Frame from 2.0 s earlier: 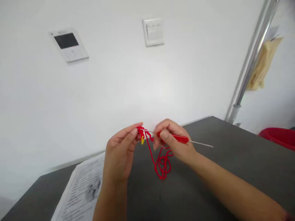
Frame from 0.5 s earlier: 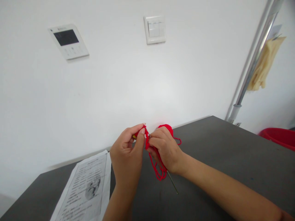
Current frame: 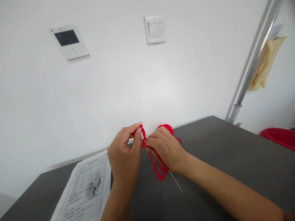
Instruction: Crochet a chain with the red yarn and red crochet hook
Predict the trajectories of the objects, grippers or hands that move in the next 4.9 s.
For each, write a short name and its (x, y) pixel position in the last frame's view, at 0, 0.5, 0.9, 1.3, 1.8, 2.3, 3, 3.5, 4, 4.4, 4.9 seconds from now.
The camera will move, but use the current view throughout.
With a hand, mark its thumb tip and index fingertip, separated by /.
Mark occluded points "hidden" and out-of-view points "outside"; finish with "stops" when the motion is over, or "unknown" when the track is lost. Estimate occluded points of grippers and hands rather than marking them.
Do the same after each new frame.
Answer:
red-handled crochet hook: (160, 158) (166, 157) (175, 145) (175, 125) (172, 126) (174, 126) (178, 129) (180, 143) (175, 127) stops
red yarn crochet piece with yellow stitch marker: (142, 132) (141, 132) (142, 131) (145, 132) (147, 132) (146, 132) (145, 131) (146, 132) (148, 134) stops
left hand: (138, 129)/(142, 125) (137, 129)/(142, 125) (137, 129)/(143, 126) (145, 132)/(147, 129) (146, 130)/(147, 128) (142, 130)/(144, 128) (143, 130)/(143, 128) (144, 130)/(143, 129) (146, 129)/(151, 130) (151, 134)/(150, 130) (152, 134)/(150, 132)
right hand: (147, 146)/(144, 148) (148, 147)/(147, 149) (153, 139)/(155, 146) (161, 121)/(163, 129) (162, 121)/(163, 126) (162, 121)/(163, 130) (161, 123)/(163, 134) (155, 135)/(159, 145) (161, 124)/(164, 133) (160, 122)/(162, 131) (163, 121)/(164, 128)

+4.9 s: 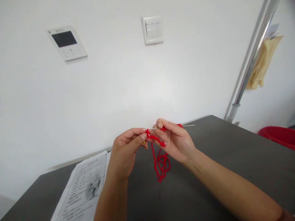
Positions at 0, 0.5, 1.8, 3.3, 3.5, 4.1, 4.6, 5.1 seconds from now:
red-handled crochet hook: (171, 127) (174, 127) (176, 128) (177, 129) (177, 129) (180, 140) (175, 129) (172, 127)
left hand: (150, 134)/(148, 132) (146, 133)/(145, 131) (146, 131)/(144, 131) (145, 131)/(143, 130) (145, 132)/(143, 131) (145, 131)/(143, 130) (151, 135)/(148, 132) (153, 136)/(148, 136)
right hand: (161, 121)/(162, 128) (162, 121)/(162, 129) (162, 123)/(164, 132) (161, 122)/(163, 133) (160, 122)/(162, 134) (158, 131)/(160, 143) (161, 123)/(163, 135) (161, 121)/(161, 128)

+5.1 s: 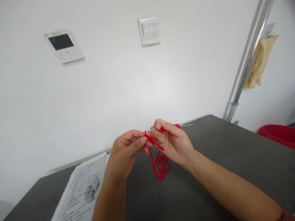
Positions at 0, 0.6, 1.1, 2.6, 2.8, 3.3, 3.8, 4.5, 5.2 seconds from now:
red-handled crochet hook: (169, 128) (175, 128) (179, 136) (160, 145) (149, 181) (146, 174) (144, 177) stops
red yarn crochet piece with yellow stitch marker: (147, 138) (146, 136) (143, 135) (128, 130) (125, 130) (134, 130) (141, 134) (142, 135) (146, 137)
left hand: (150, 138)/(146, 137) (147, 135)/(145, 134) (143, 134)/(141, 134) (130, 127)/(126, 128) (128, 127)/(123, 127) (137, 128)/(133, 128) (142, 132)/(138, 132) (145, 134)/(142, 131) (148, 136)/(143, 135)
right hand: (159, 122)/(159, 130) (159, 122)/(163, 134) (157, 126)/(159, 139) (144, 144)/(148, 149) (140, 191)/(145, 189) (147, 169)/(142, 166) (148, 130)/(149, 129) (151, 130)/(153, 140) (148, 135)/(147, 136)

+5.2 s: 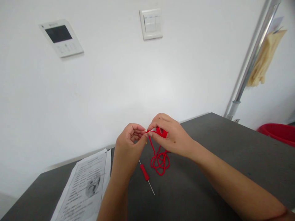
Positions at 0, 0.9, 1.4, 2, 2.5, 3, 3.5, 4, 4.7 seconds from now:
red yarn crochet piece with yellow stitch marker: (147, 134) (149, 135) (148, 134) (150, 135) (144, 130) (145, 130) (145, 130) (144, 128) (151, 130)
left hand: (149, 133)/(144, 131) (149, 134)/(146, 130) (147, 135)/(145, 130) (151, 135)/(146, 131) (146, 130)/(142, 126) (148, 131)/(145, 128) (148, 130)/(144, 131) (147, 130)/(144, 125) (153, 130)/(154, 132)
right hand: (149, 132)/(148, 133) (153, 132)/(153, 135) (151, 134)/(147, 136) (151, 130)/(153, 134) (147, 125)/(147, 130) (151, 125)/(150, 131) (153, 123)/(154, 130) (151, 123)/(152, 128) (153, 119)/(155, 123)

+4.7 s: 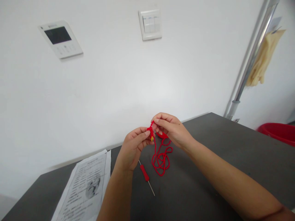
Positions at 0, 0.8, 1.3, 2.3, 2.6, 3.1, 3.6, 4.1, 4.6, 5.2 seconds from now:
red yarn crochet piece with yellow stitch marker: (151, 131) (150, 130) (150, 131) (149, 129) (150, 130) (149, 127) (148, 126) (148, 129) (149, 133) (151, 138)
left hand: (153, 130)/(153, 132) (152, 134)/(147, 131) (151, 131)/(151, 132) (151, 132)/(149, 131) (152, 133)/(150, 132) (148, 129)/(148, 128) (149, 128)/(144, 129) (151, 130)/(149, 131) (147, 130)/(149, 137) (153, 132)/(151, 139)
right hand: (153, 119)/(154, 124) (154, 120)/(154, 124) (153, 121)/(154, 125) (153, 119)/(155, 124) (153, 119)/(155, 125) (155, 119)/(157, 124) (154, 120)/(156, 126) (152, 121)/(155, 128) (152, 121)/(153, 128) (157, 116)/(164, 125)

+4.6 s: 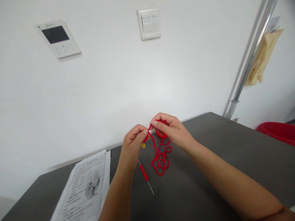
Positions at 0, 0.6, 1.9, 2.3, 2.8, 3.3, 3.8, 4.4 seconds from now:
red yarn crochet piece with yellow stitch marker: (148, 133) (150, 138) (163, 139) (155, 131) (146, 129) (148, 131) stops
left hand: (146, 130)/(148, 137) (152, 132)/(150, 139) (163, 138)/(161, 143) (157, 131)/(155, 131) (148, 131)/(145, 127) (149, 132)/(146, 130) (149, 131)/(147, 129) (151, 134)/(149, 131)
right hand: (151, 121)/(152, 128) (156, 116)/(163, 125) (168, 105)/(179, 113) (174, 103)/(185, 114) (148, 128)/(149, 133) (149, 133)/(152, 136) (153, 131)/(155, 135) (152, 129)/(155, 133)

